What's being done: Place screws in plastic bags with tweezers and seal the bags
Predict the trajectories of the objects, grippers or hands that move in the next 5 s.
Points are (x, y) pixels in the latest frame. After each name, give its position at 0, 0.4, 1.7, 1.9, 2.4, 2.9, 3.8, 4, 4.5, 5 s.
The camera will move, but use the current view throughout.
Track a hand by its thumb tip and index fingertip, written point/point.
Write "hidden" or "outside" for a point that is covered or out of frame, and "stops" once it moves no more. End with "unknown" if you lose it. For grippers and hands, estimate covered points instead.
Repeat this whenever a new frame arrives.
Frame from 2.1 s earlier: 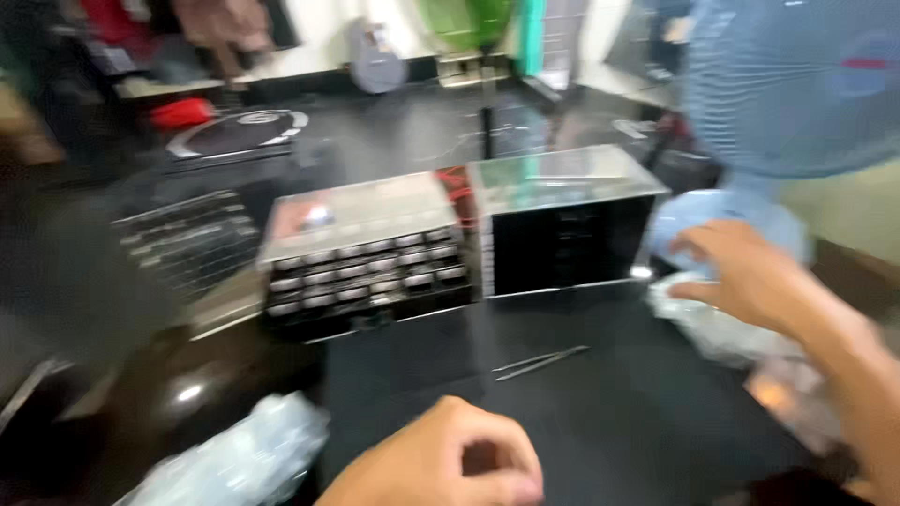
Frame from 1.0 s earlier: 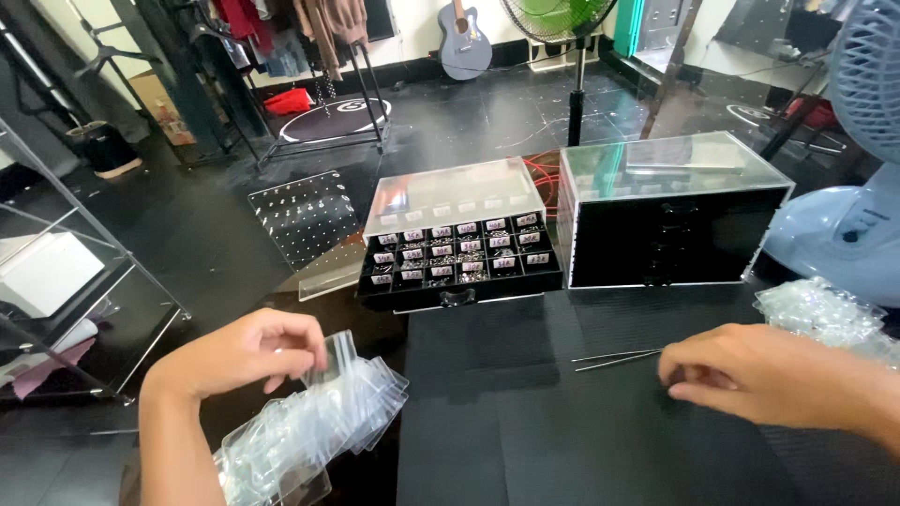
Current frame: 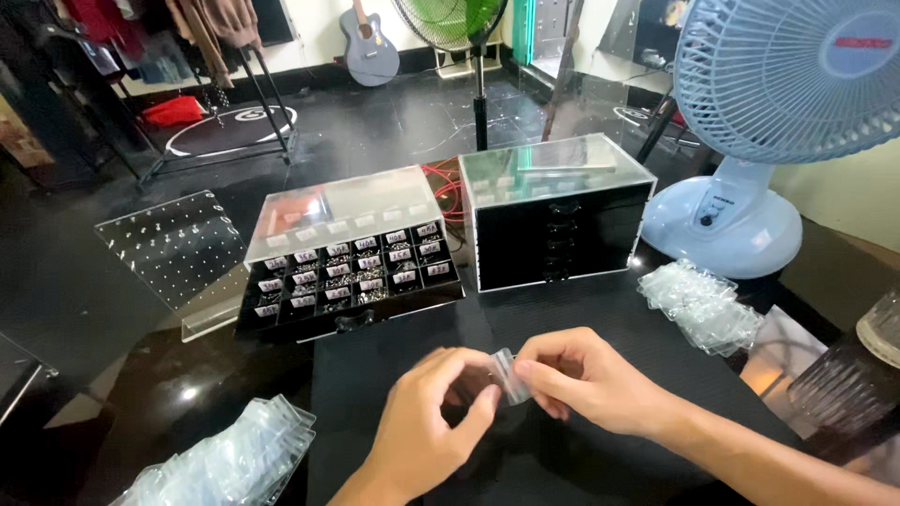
metal tweezers: (506, 366) (506, 366) (506, 366) (506, 366) (506, 359) (359, 280) (368, 284) (368, 273) (487, 315) (527, 359)
small clear zip bag: (503, 379) (501, 415) (500, 394) (497, 395) (442, 362) (448, 375) (449, 374) (444, 372) (442, 363) (453, 380)
left hand: (494, 389)/(498, 366) (494, 384)/(497, 387) (519, 418)/(504, 369) (516, 412)/(505, 378) (466, 372)/(453, 344) (474, 386)/(461, 359) (470, 385)/(454, 358) (467, 384)/(452, 358) (470, 366)/(449, 345) (475, 373)/(449, 346)
right hand: (514, 367)/(531, 400) (513, 387)/(530, 417) (500, 394)/(522, 407) (507, 393)/(513, 408) (530, 356)/(527, 354) (437, 268)/(433, 268) (399, 274)/(405, 280) (402, 269)/(407, 274) (514, 311)/(511, 319) (527, 345)/(527, 341)

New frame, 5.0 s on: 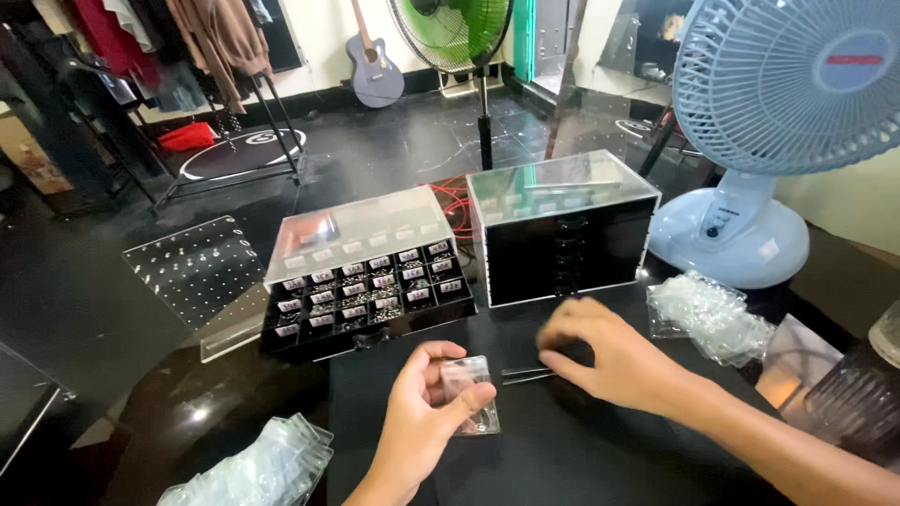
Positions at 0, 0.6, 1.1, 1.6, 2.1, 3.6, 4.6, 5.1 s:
small clear zip bag: (471, 395) (527, 411) (570, 382) (642, 322) stops
small clear zip bag: hidden hidden hidden hidden (272, 449) (524, 445) (507, 408) (461, 394)
left hand: (492, 387)/(466, 362) (507, 389)/(506, 402) (535, 437)/(529, 404) outside (272, 444)/(260, 439) (511, 416)/(517, 431) (523, 425)/(507, 384) (480, 394)/(470, 373)
right hand: (543, 359)/(542, 355) (518, 387)/(522, 389) (556, 361)/(558, 359) (695, 289)/(682, 250) (599, 404)/(609, 409) (529, 415)/(544, 428) (534, 383)/(529, 398) (554, 388)/(558, 379)

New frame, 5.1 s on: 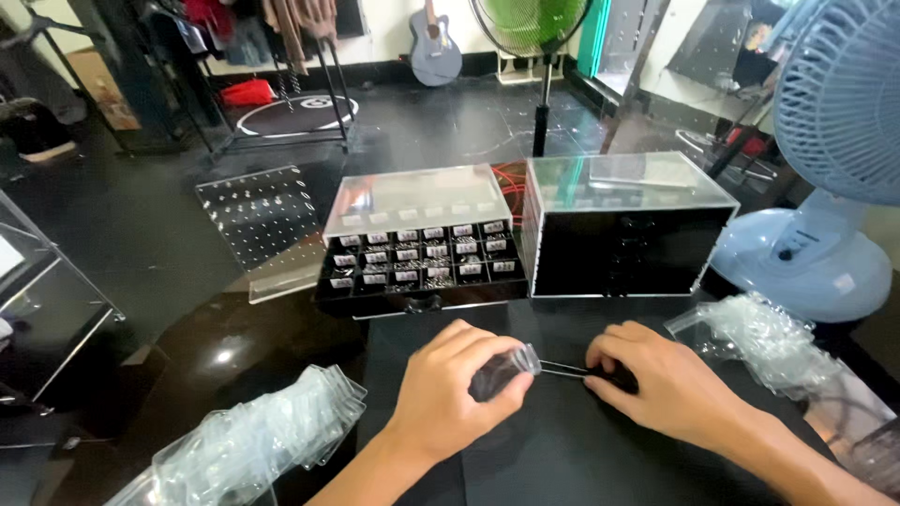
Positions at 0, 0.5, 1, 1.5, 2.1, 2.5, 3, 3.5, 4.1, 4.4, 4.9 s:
metal tweezers: (577, 371) (542, 276) (462, 260) (464, 257) (580, 311) (582, 375) hidden hidden hidden hidden hidden
small clear zip bag: (506, 371) (495, 371) (498, 376) (497, 357) (508, 364) (525, 392) (564, 386) (567, 399) (567, 405) (563, 400) (567, 383)
left hand: (526, 374)/(518, 352) (524, 374)/(513, 364) (526, 382)/(512, 373) (524, 366)/(509, 342) (536, 372)/(516, 352) (539, 372)/(505, 391) (561, 403)/(543, 407) (552, 381)/(556, 404) (545, 383)/(554, 417) (540, 375)/(554, 411) (562, 414)/(560, 392)
right hand: (592, 384)/(598, 376) (577, 284)/(561, 275) (476, 256)/(482, 262) (485, 251)/(494, 260) (605, 315)/(592, 311) (582, 353)/(569, 350) (567, 366)/(574, 377) (557, 379)/(564, 389) (560, 382)/(567, 397) (564, 374)/(568, 391) (566, 365)/(577, 378)

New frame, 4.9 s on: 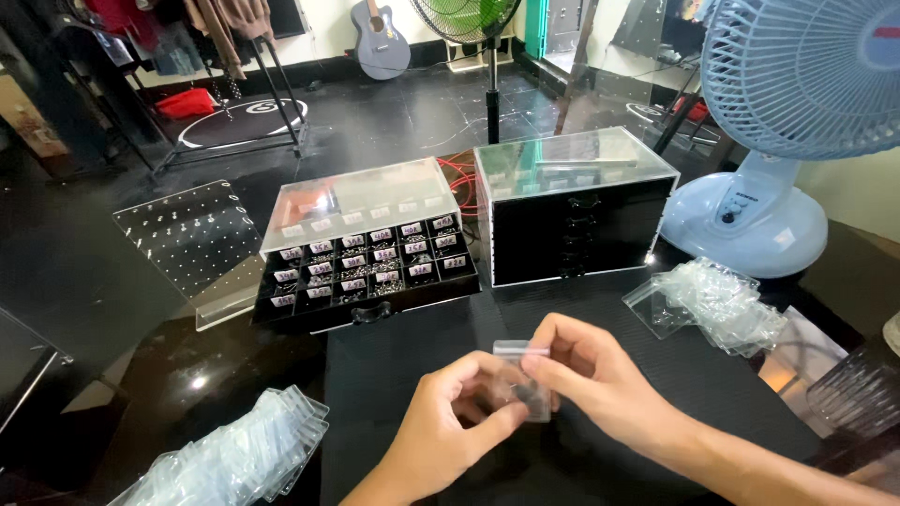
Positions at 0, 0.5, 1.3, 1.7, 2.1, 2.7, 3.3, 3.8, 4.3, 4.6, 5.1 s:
metal tweezers: hidden hidden (545, 379) (545, 379) (549, 380) (542, 380) hidden hidden hidden hidden (516, 382)
small clear zip bag: (522, 381) (541, 381) (663, 308) stops
small clear zip bag: hidden hidden hidden hidden (239, 434) (45, 437) (517, 418) (504, 430) (525, 398) (516, 396) (461, 360)
left hand: (523, 410)/(520, 387) (530, 406)/(527, 372) (329, 474)/outside (263, 459)/(261, 429) (238, 409)/(237, 411) (39, 358)/(71, 391) (527, 399)/(529, 396) (507, 389)/(513, 399) (540, 424)/(536, 365) (544, 409)/(527, 368) (487, 365)/(471, 341)
right hand: (523, 359)/(535, 371) (540, 360)/(548, 364) (653, 278)/(666, 275) (612, 349)/(617, 350) (611, 349)/(615, 356) (590, 361)/(596, 365) (531, 393)/(542, 410) (520, 411)/(518, 417) (522, 399)/(554, 403) (534, 388)/(542, 399) (545, 366)/(552, 369)

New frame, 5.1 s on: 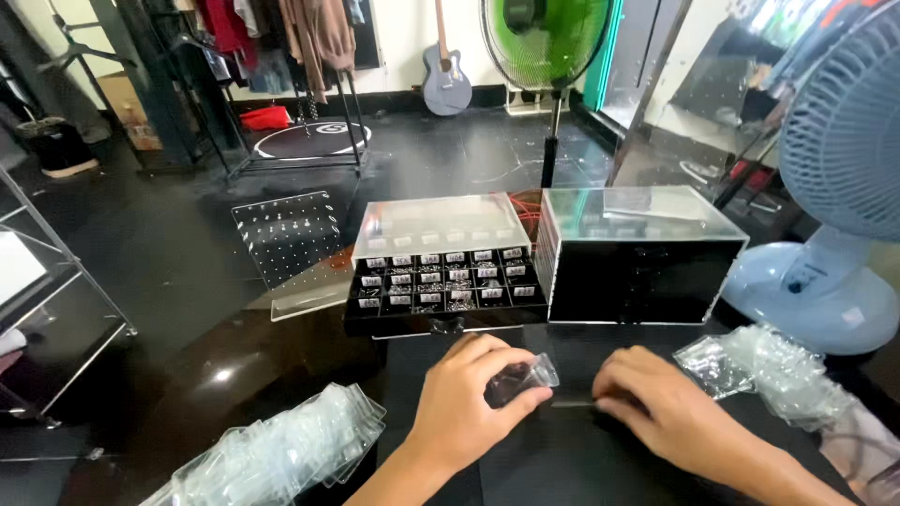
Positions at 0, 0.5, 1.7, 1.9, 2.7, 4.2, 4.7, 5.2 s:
metal tweezers: (588, 403) (477, 280) (579, 353) (608, 348) hidden (618, 391) (607, 397) (603, 384)
small clear zip bag: (523, 381) (534, 391) (534, 381) (532, 378) (588, 400) (719, 362) stops
small clear zip bag: hidden hidden hidden hidden hidden hidden (329, 405) (541, 439)
left hand: (548, 389)/(533, 365) (554, 405)/(536, 378) (558, 398)/(537, 372) (560, 395)/(522, 379) (602, 446)/(586, 444) outside (329, 413)/(317, 404) (550, 447)/(547, 440)
right hand: (596, 403)/(604, 406) (517, 278)/(516, 274) (595, 352)/(591, 349) (611, 361)/(610, 355) (603, 378)/(611, 390) (728, 318)/(742, 325) (653, 405)/(673, 412) (596, 422)/(572, 428)

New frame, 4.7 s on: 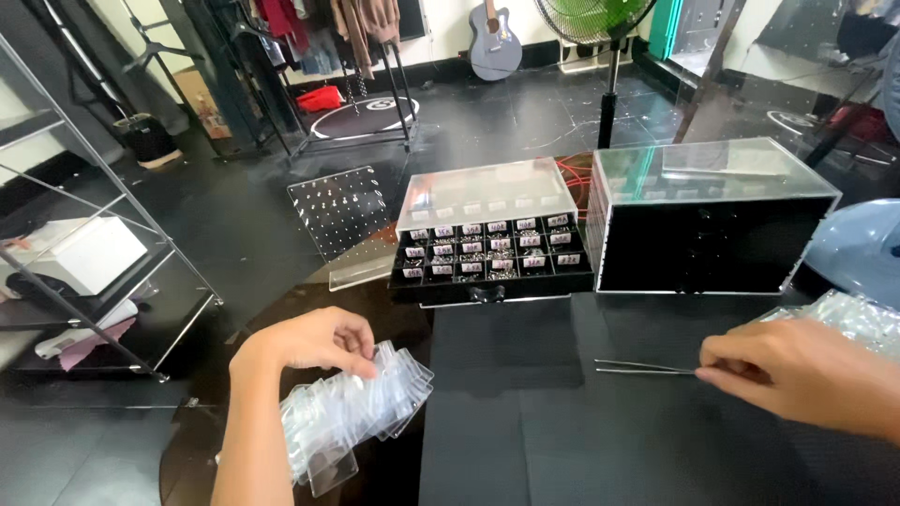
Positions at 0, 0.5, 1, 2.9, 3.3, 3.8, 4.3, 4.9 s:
metal tweezers: (651, 368) (637, 353) (637, 353) (637, 353) (637, 353) (637, 353) (627, 367) (474, 254)
small clear zip bag: (377, 368) (576, 406) (637, 401) (600, 385) (611, 391) (582, 362) (562, 346) (564, 348)
left hand: (376, 375)/(366, 367) (585, 414)/(583, 408) (617, 386)/(622, 372) unknown
right hand: (708, 379)/(731, 387) (634, 392)/(610, 397) (621, 377)/(627, 397) (619, 382)/(617, 382) (621, 387)/(622, 389) (655, 367)/(655, 361) (653, 373)/(657, 372) (541, 241)/(546, 241)

